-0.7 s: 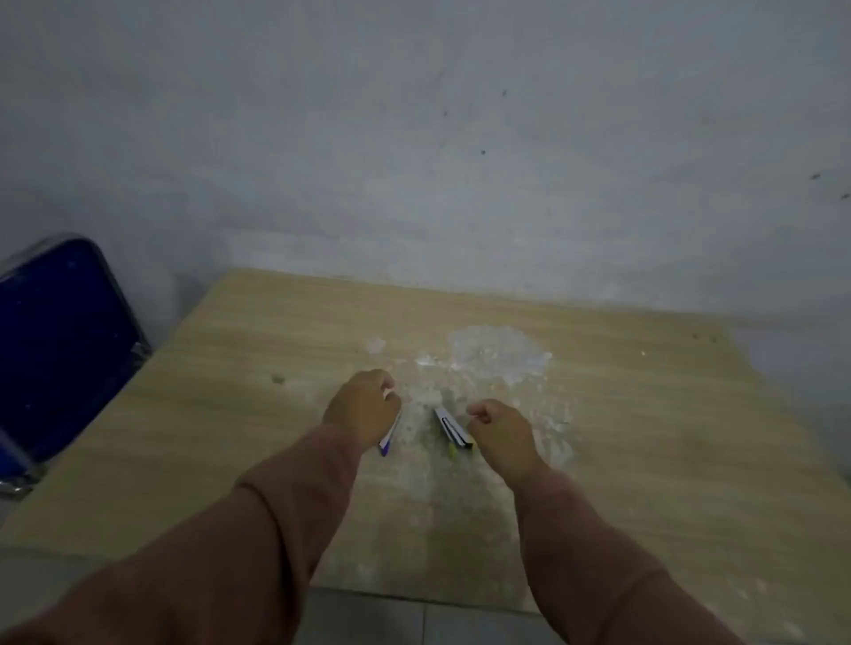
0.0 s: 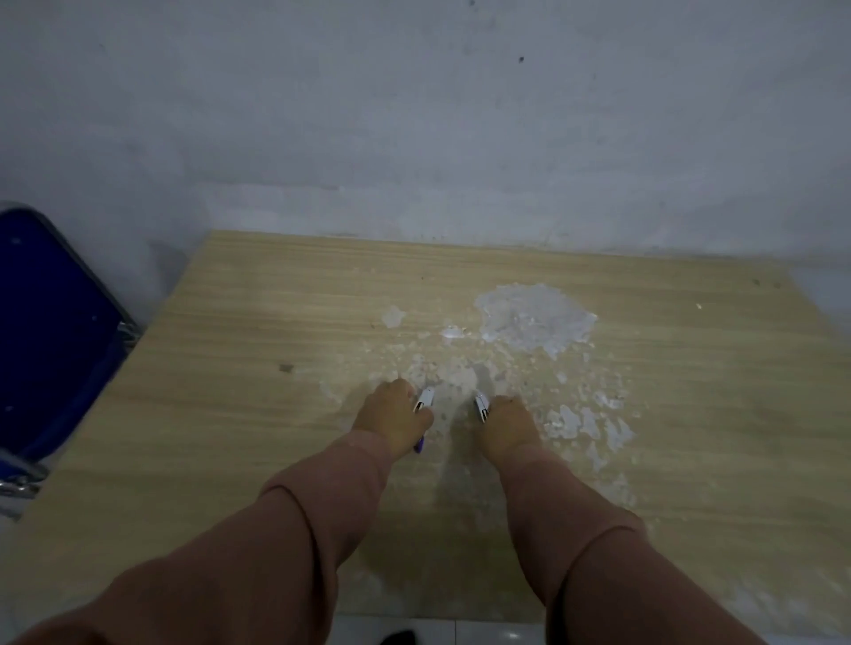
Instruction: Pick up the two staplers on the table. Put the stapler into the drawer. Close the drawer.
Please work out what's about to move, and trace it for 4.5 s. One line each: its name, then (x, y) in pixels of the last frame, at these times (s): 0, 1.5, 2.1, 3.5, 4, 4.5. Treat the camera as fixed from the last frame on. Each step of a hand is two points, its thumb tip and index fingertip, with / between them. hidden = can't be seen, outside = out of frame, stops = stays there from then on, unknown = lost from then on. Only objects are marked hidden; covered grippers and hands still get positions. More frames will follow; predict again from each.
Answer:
purple and silver stapler: (422, 416) (752, 538) (782, 635) outside stops
green and silver stapler: (484, 411) outside outside outside stops
left hand: (427, 406)/(411, 401) (781, 543)/(764, 536) outside/(790, 638) outside unknown
right hand: (485, 414)/(493, 412) outside outside outside unknown

